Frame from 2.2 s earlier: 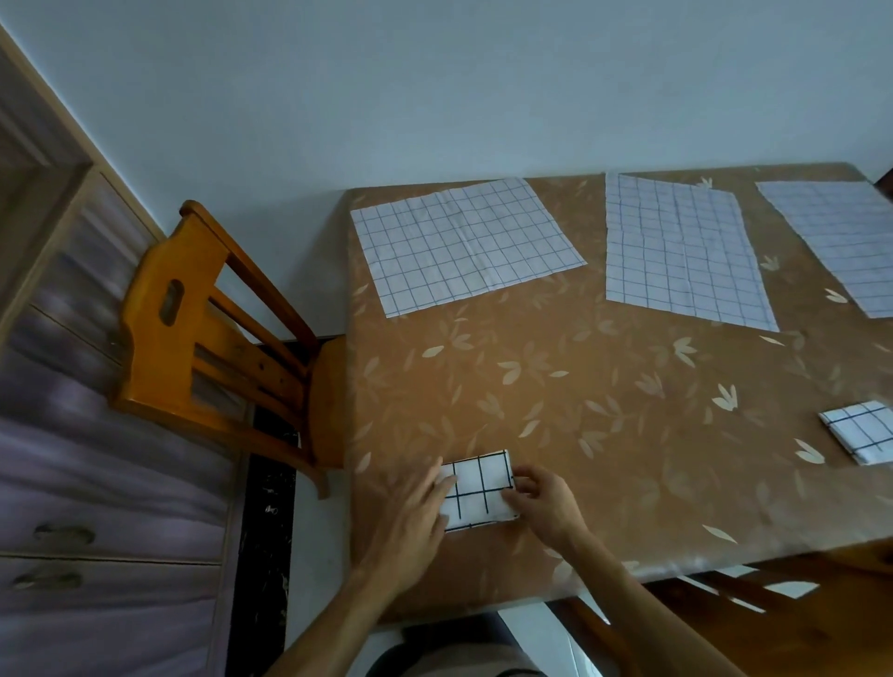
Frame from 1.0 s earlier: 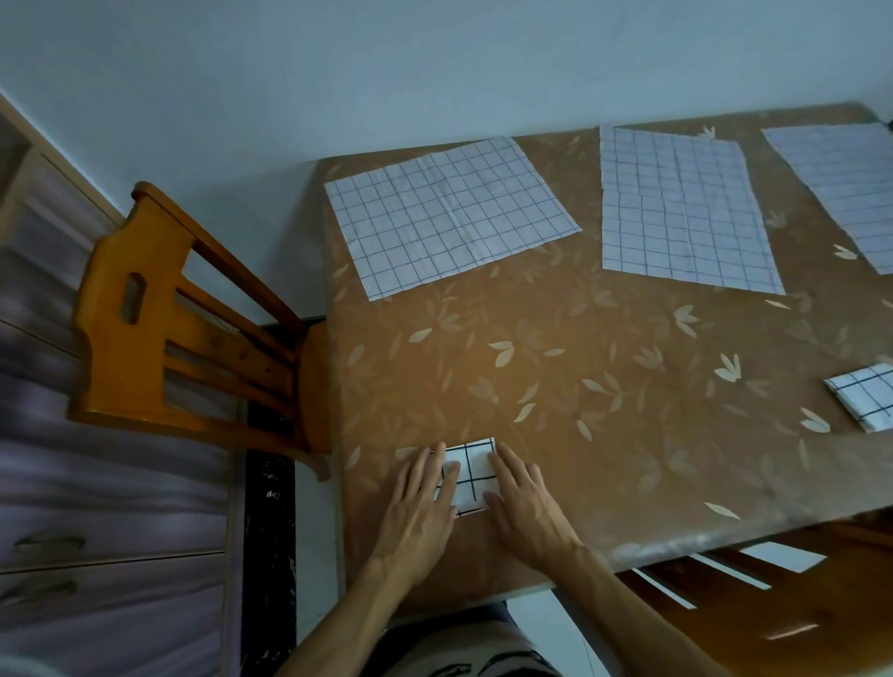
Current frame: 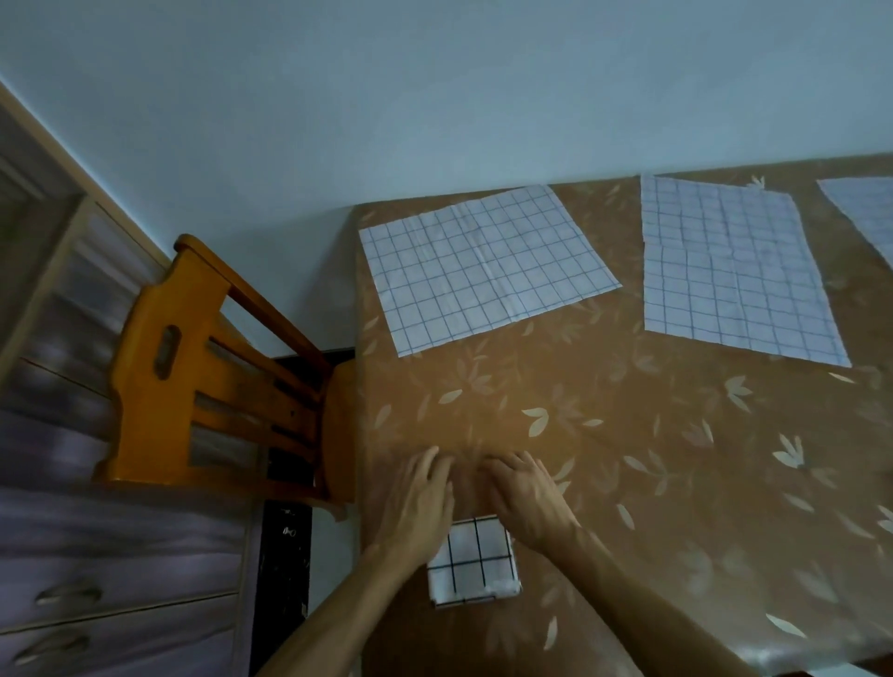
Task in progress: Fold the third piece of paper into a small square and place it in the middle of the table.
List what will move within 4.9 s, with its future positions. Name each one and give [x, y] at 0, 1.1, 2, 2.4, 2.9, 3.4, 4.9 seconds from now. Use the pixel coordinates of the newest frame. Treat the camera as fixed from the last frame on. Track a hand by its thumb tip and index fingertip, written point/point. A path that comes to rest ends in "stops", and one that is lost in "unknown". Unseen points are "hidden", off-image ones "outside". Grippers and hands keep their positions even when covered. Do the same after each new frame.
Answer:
white checked cloth: [484, 265] [470, 290] [638, 463] [713, 566] [700, 592] [705, 591] [774, 516]
left hand: [451, 479]/[451, 453] [465, 388]/[455, 367] [529, 498]/[534, 492] [608, 509]/[572, 533] [595, 561]/[557, 522] [651, 591]/[626, 529] [788, 672]/[803, 563]
right hand: [491, 480]/[476, 468] [467, 387]/[460, 375] [794, 563]/[777, 573] [850, 545]/[858, 570] [829, 597]/[844, 597] [811, 615]/[833, 633] [802, 600]/[821, 614]

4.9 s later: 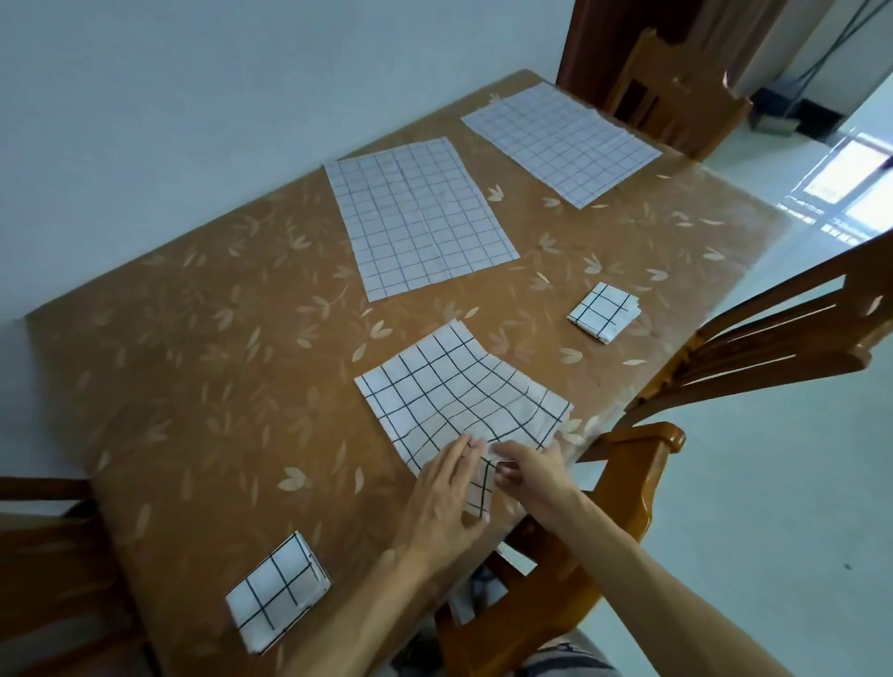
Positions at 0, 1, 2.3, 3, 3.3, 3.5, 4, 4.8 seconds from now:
white checked cloth: [462, 409] [440, 420] [430, 410] [432, 414] [425, 419] [431, 427] [433, 460] [427, 466]
left hand: [496, 513]/[479, 434] [393, 452]/[405, 453] [443, 458]/[420, 426] [431, 467]/[393, 436] [467, 478]/[448, 442] [457, 465]/[451, 452] [427, 515]/[423, 501] [401, 512]/[383, 514]
right hand: [493, 457]/[506, 459] [505, 433]/[516, 402] [447, 448]/[431, 414] [502, 414]/[516, 413] [491, 427]/[502, 437] [472, 457]/[479, 459] [493, 451]/[480, 444] [454, 437]/[455, 420]

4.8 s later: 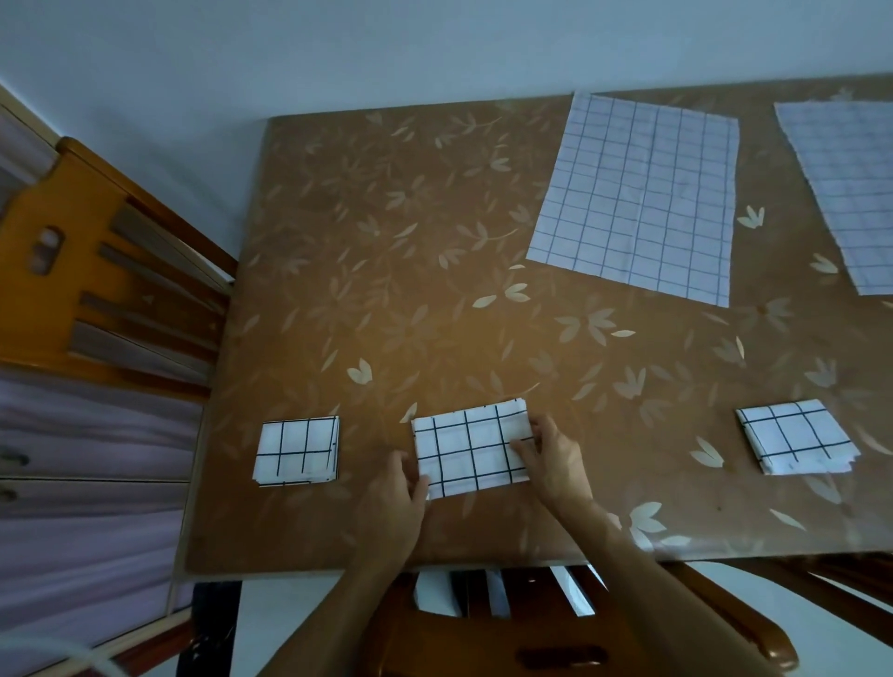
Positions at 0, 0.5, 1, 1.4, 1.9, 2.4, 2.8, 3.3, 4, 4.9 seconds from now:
white checked cloth: [473, 448] [474, 451] [470, 451] [475, 449] [481, 469] [485, 467] [486, 469] [482, 449] stops
left hand: [423, 470]/[408, 458] [447, 515]/[450, 452] [410, 501]/[430, 463] [404, 510]/[431, 461] [417, 500]/[446, 477] [447, 505]/[465, 481] [441, 495]/[463, 477] [454, 457]/[440, 439] [472, 479]/[471, 439] [446, 478]/[461, 417]
right hand: [516, 442]/[528, 426] [472, 473]/[470, 437] [494, 463]/[501, 421] [470, 530]/[463, 502] [519, 498]/[515, 482] [522, 505]/[514, 498] [532, 498]/[517, 485] [523, 458]/[536, 444] [477, 484]/[474, 449] [506, 467]/[524, 425]

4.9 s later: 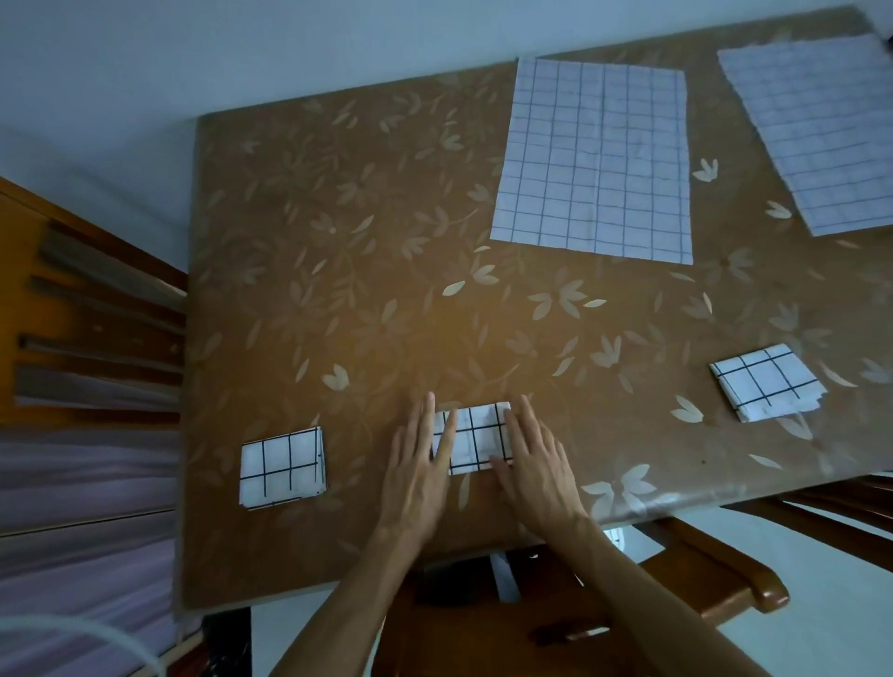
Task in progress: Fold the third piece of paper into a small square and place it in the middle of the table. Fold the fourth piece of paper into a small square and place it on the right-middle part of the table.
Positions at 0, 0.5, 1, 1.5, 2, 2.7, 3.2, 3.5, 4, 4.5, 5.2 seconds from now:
white checked cloth: [470, 438] [446, 431] stops
white checked cloth: [599, 156] [599, 156] [599, 156] [599, 156] [609, 151] [606, 191] [644, 310] [629, 379] [621, 422] [595, 385] [596, 378]
left hand: [439, 471]/[445, 410] [430, 501]/[428, 453] [437, 456]/[447, 427] [534, 346]/[537, 343] [601, 243]/[594, 219] [602, 269]/[593, 278] [573, 415]/[566, 418] [580, 473]/[525, 437] [539, 463]/[525, 463] [502, 343]/[493, 353] [627, 397]/[606, 367]
right hand: [497, 453]/[509, 408] [477, 478]/[478, 441] [529, 461]/[514, 438] [663, 348]/[641, 332] [690, 263]/[674, 236] [708, 253]/[700, 254] [779, 365]/[788, 383] [787, 480]/[792, 463] [768, 421]/[780, 437] [691, 322]/[692, 326] [634, 408]/[618, 371]

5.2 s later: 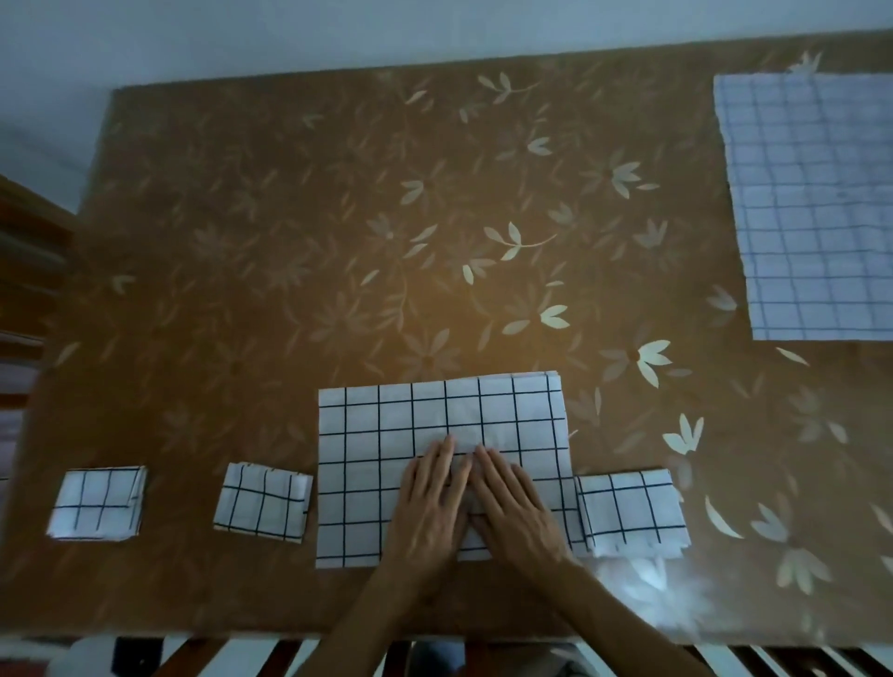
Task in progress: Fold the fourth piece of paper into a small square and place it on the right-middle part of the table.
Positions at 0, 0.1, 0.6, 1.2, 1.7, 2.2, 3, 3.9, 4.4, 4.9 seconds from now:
white checked cloth: [445, 468] [444, 469] [435, 500] [419, 608] [388, 643] [396, 674] outside outside outside outside
left hand: [467, 498]/[462, 455] [466, 504]/[455, 454] [525, 570]/[519, 534] [491, 598]/[489, 535] [374, 545]/[403, 534] [330, 556]/[347, 517] [281, 548]/[328, 542] [360, 568]/[380, 565] [303, 577]/[325, 521] [341, 572]/[362, 527]
right hand: [474, 511]/[474, 462] [484, 506]/[487, 455] [546, 509]/[540, 473] [561, 555]/[549, 547] [552, 546]/[616, 451] [512, 561]/[511, 584] [540, 535]/[505, 547] [439, 587]/[419, 520] [417, 590]/[419, 574] [454, 546]/[468, 532]

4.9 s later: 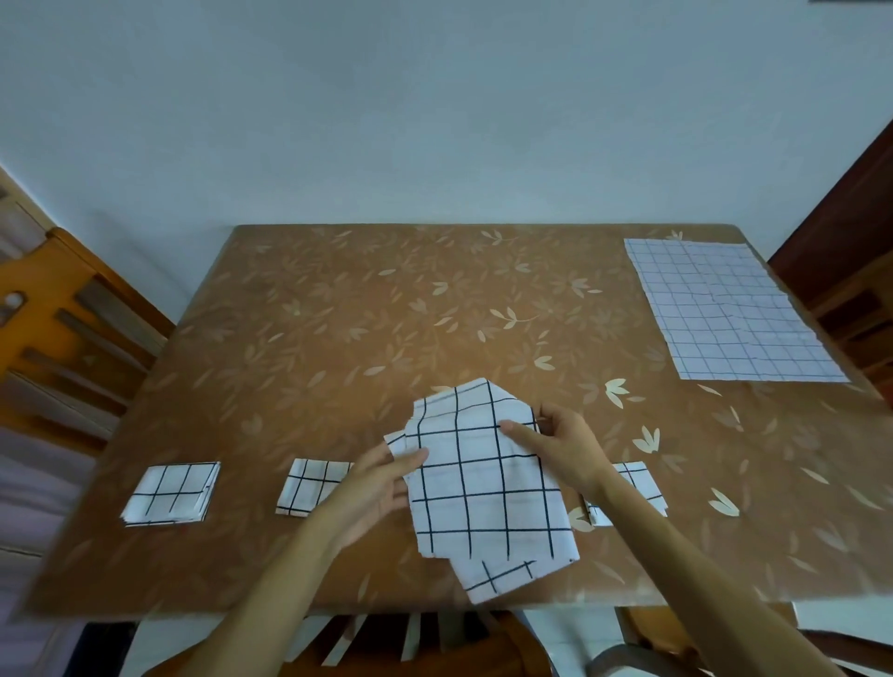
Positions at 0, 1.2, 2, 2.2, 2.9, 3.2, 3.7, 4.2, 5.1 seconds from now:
white checked cloth: [484, 482] [463, 478] [460, 463] [467, 463] [465, 472] [469, 489] [472, 456] [470, 460] [489, 487]
left hand: [428, 451]/[434, 441] [423, 470]/[425, 441] [430, 482]/[434, 449] [429, 487]/[432, 453] [463, 410]/[449, 409] [431, 383]/[427, 384] [442, 449]/[435, 448] [414, 453]/[419, 432] [438, 441]/[437, 412]
right hand: [504, 423]/[510, 427] [520, 435]/[515, 461] [515, 424]/[509, 434] [508, 419]/[526, 446] [479, 437]/[516, 446] [492, 435]/[528, 461] [512, 424]/[523, 445] [528, 448]/[513, 444] [513, 444]/[495, 404]

